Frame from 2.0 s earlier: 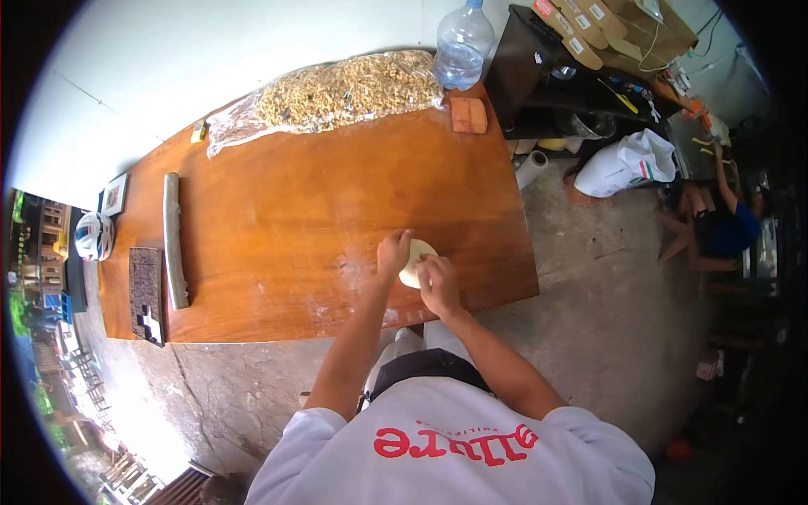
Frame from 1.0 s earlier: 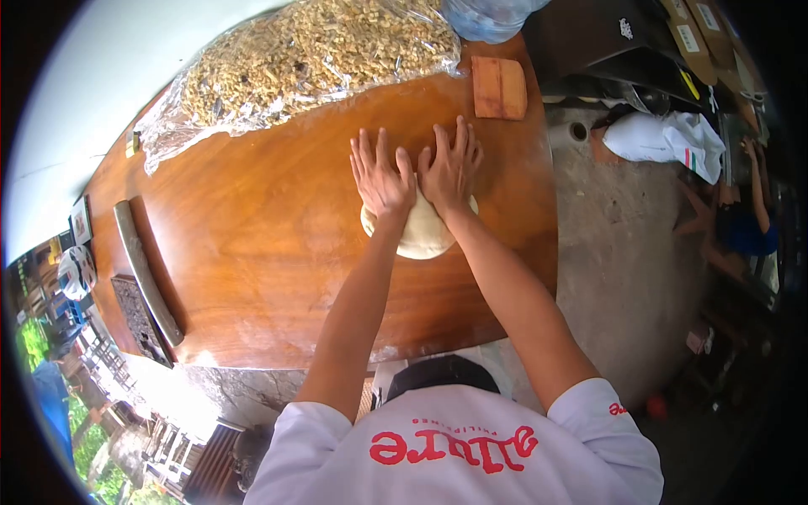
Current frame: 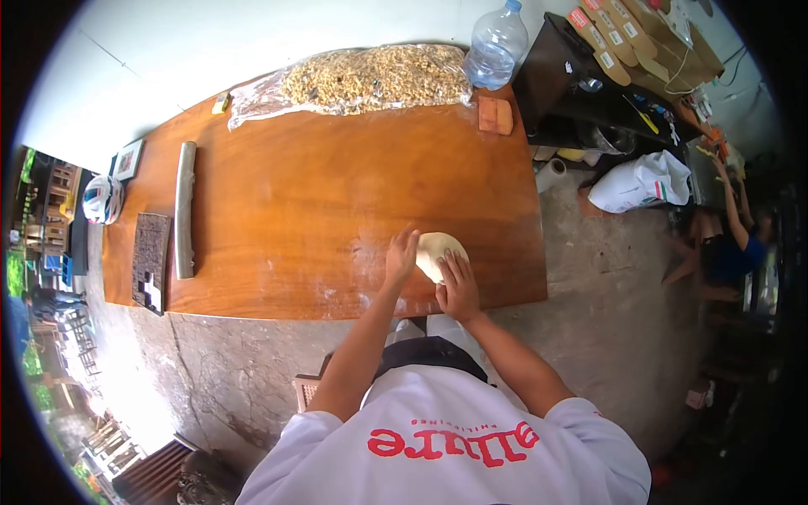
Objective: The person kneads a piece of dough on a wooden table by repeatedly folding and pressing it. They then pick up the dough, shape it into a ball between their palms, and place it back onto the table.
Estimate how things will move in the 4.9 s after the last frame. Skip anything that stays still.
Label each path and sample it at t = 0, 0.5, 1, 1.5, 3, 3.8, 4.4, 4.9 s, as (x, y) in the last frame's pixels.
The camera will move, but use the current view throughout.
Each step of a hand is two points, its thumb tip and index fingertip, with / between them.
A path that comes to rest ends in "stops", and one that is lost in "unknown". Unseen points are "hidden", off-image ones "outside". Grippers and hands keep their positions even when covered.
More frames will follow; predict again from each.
pale lump of dough: (442, 258) (447, 267) (444, 198) (453, 189) (440, 182) (427, 211) (425, 223) (436, 184)
left hand: (411, 232)/(407, 227) (434, 267)/(433, 250) (428, 161)/(424, 146) (439, 180)/(433, 170) (434, 161)/(426, 148) (409, 225)/(412, 229) (413, 197)/(408, 192) (436, 170)/(431, 159)
right hand: (442, 279)/(442, 258) (441, 275)/(446, 256) (445, 175)/(448, 169) (478, 143)/(471, 143) (447, 151)/(451, 141) (431, 215)/(435, 188) (431, 194)/(435, 190) (439, 172)/(445, 158)

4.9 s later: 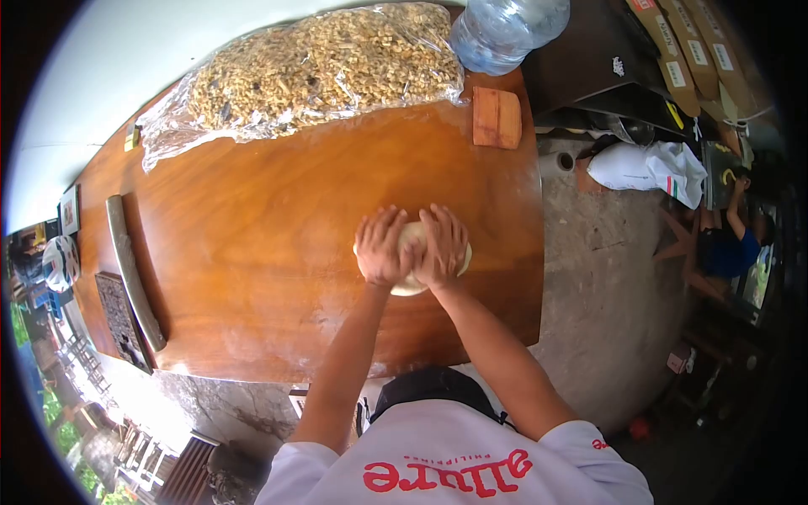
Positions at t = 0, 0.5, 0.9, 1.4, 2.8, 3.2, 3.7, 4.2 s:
pale lump of dough: (412, 256) (425, 231) (418, 316) (419, 339) (406, 306) (405, 321) (398, 281) (401, 234)
left hand: (411, 237)/(402, 211) (427, 226)/(402, 214) (413, 313)/(405, 310) (417, 324)/(414, 302) (373, 300)/(364, 292) (391, 306)/(384, 293) (397, 260)/(380, 232) (392, 223)/(367, 199)
right hand: (415, 235)/(423, 210) (455, 158)/(451, 159) (422, 312)/(425, 290) (429, 331)/(435, 312) (399, 340)/(411, 314) (414, 316)/(415, 298) (403, 255)/(405, 232) (426, 190)/(418, 183)

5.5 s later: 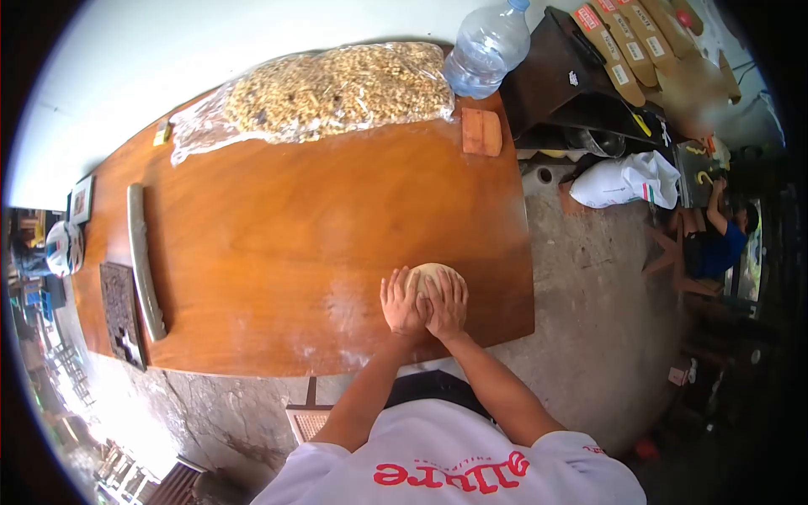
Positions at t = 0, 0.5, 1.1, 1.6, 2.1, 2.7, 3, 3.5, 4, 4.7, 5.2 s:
pale lump of dough: (433, 289) (420, 215) (414, 278) (434, 320) (425, 256) (426, 242) (415, 280) (421, 299) (440, 305) (429, 232) (421, 272)
left hand: (420, 292)/(415, 270) (397, 182)/(388, 175) (392, 282)/(388, 284) (432, 298)/(434, 287) (409, 236)/(402, 218) (425, 246)/(396, 244) (415, 298)/(395, 293) (396, 271)/(395, 263) (425, 294)/(423, 276) (407, 191)/(402, 183) (405, 274)/(395, 273)
right hand: (425, 297)/(429, 278) (426, 157)/(426, 154) (423, 278)/(425, 258) (427, 341)/(439, 320) (408, 235)/(413, 221) (427, 193)/(427, 185) (421, 269)/(422, 243) (440, 285)/(443, 269) (431, 301)/(436, 283) (434, 191)/(434, 181) (429, 247)/(432, 228)

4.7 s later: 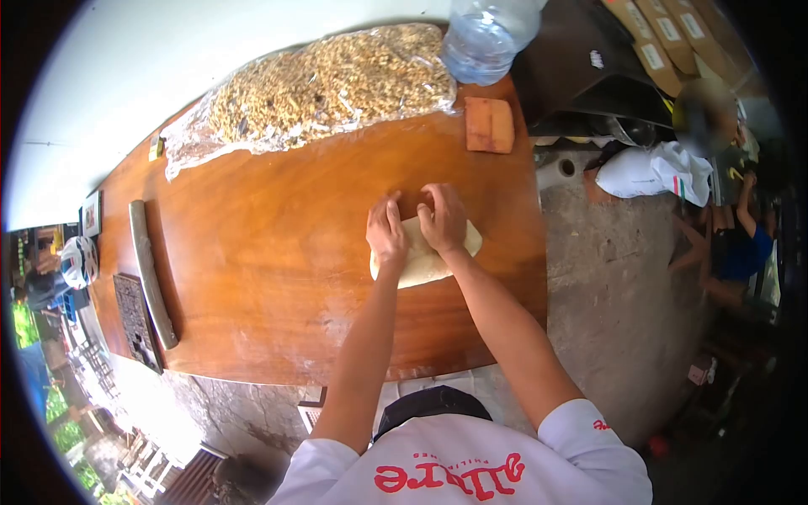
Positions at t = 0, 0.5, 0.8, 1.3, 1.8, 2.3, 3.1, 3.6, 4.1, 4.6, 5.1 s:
pale lump of dough: (424, 249) (415, 289) (403, 310) (402, 324) (410, 248) (420, 253) (418, 322) (421, 254) (429, 250) (405, 291) (408, 302)
left hand: (397, 204)/(394, 192) (397, 297)/(388, 293) (368, 312)/(361, 298) (394, 323)/(388, 310) (391, 206)/(384, 184) (414, 265)/(391, 257) (414, 325)/(410, 309) (409, 225)/(405, 206) (421, 251)/(397, 227) (400, 314)/(396, 310) (399, 284)/(387, 259)
right hand: (429, 202)/(429, 189) (424, 265)/(428, 244) (393, 336)/(390, 317) (402, 331)/(404, 312) (406, 214)/(413, 195) (420, 195)/(420, 182) (422, 321)/(428, 301) (429, 208)/(434, 193) (452, 234)/(458, 216) (423, 292)/(437, 274) (409, 258)/(415, 243)

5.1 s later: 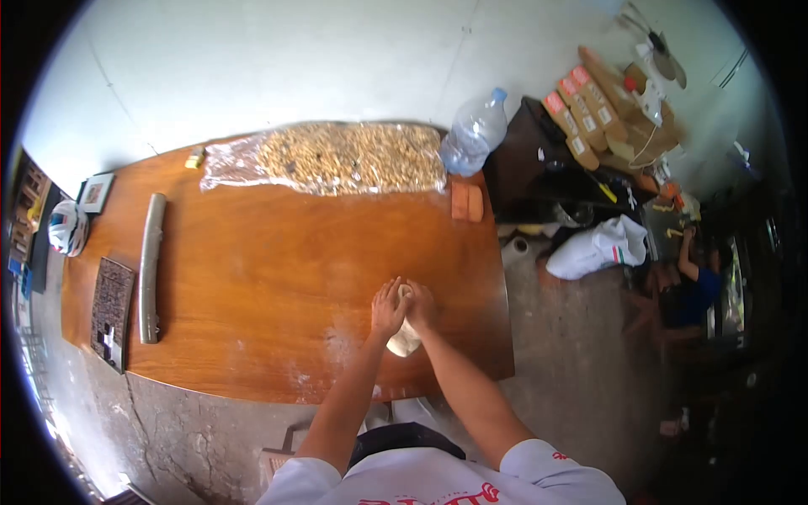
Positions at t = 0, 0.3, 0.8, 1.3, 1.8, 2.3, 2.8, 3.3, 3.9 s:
pale lump of dough: (404, 323) (400, 311) (405, 293) (408, 310) (403, 326) (398, 315) (397, 273) (404, 295) (388, 326)
left hand: (405, 296)/(394, 281) (402, 295)/(394, 279) (397, 278)/(388, 260) (395, 286)/(390, 280) (394, 325)/(388, 310) (394, 310)/(389, 295) (384, 245)/(371, 234) (394, 298)/(379, 297) (351, 340)/(356, 344)
right hand: (408, 287)/(412, 278) (404, 284)/(408, 273) (400, 253)/(405, 257) (399, 321)/(407, 306) (407, 320)/(408, 306) (402, 298)/(404, 288) (397, 232)/(401, 231) (415, 277)/(419, 264) (392, 282)/(392, 276)

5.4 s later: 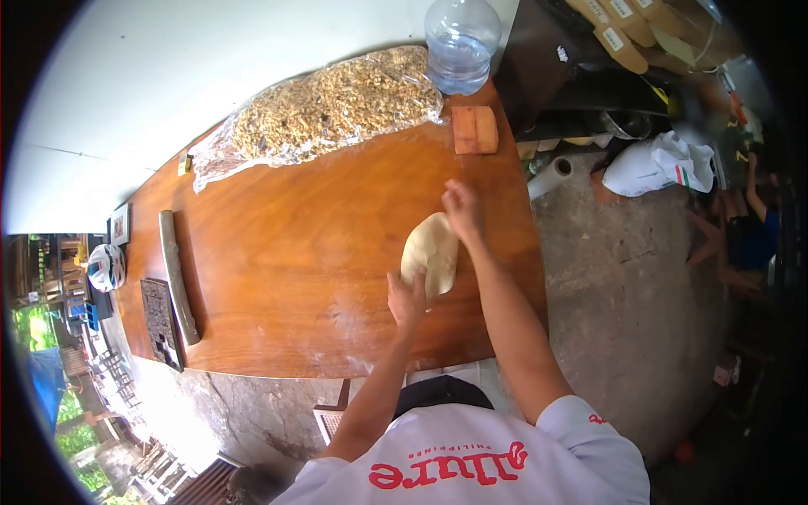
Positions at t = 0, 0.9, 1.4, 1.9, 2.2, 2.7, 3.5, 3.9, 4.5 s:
pale lump of dough: (431, 256) (413, 306) (411, 245) (424, 277) (423, 291) (418, 300) (419, 248) (417, 275) (410, 296)
left hand: (420, 265)/(401, 270) (402, 314)/(392, 295) (398, 230)/(383, 211) (420, 284)/(400, 285) (398, 307)/(393, 299) (396, 276)/(391, 262) (393, 219)/(381, 213) (392, 274)/(388, 282) (386, 279)/(391, 276)
right hand: (448, 193)/(447, 188) (405, 304)/(406, 283) (403, 204)/(406, 198) (412, 250)/(412, 235) (416, 331)/(409, 306) (409, 272)/(413, 260) (411, 200)/(414, 197) (416, 258)/(417, 238) (409, 256)/(412, 254)

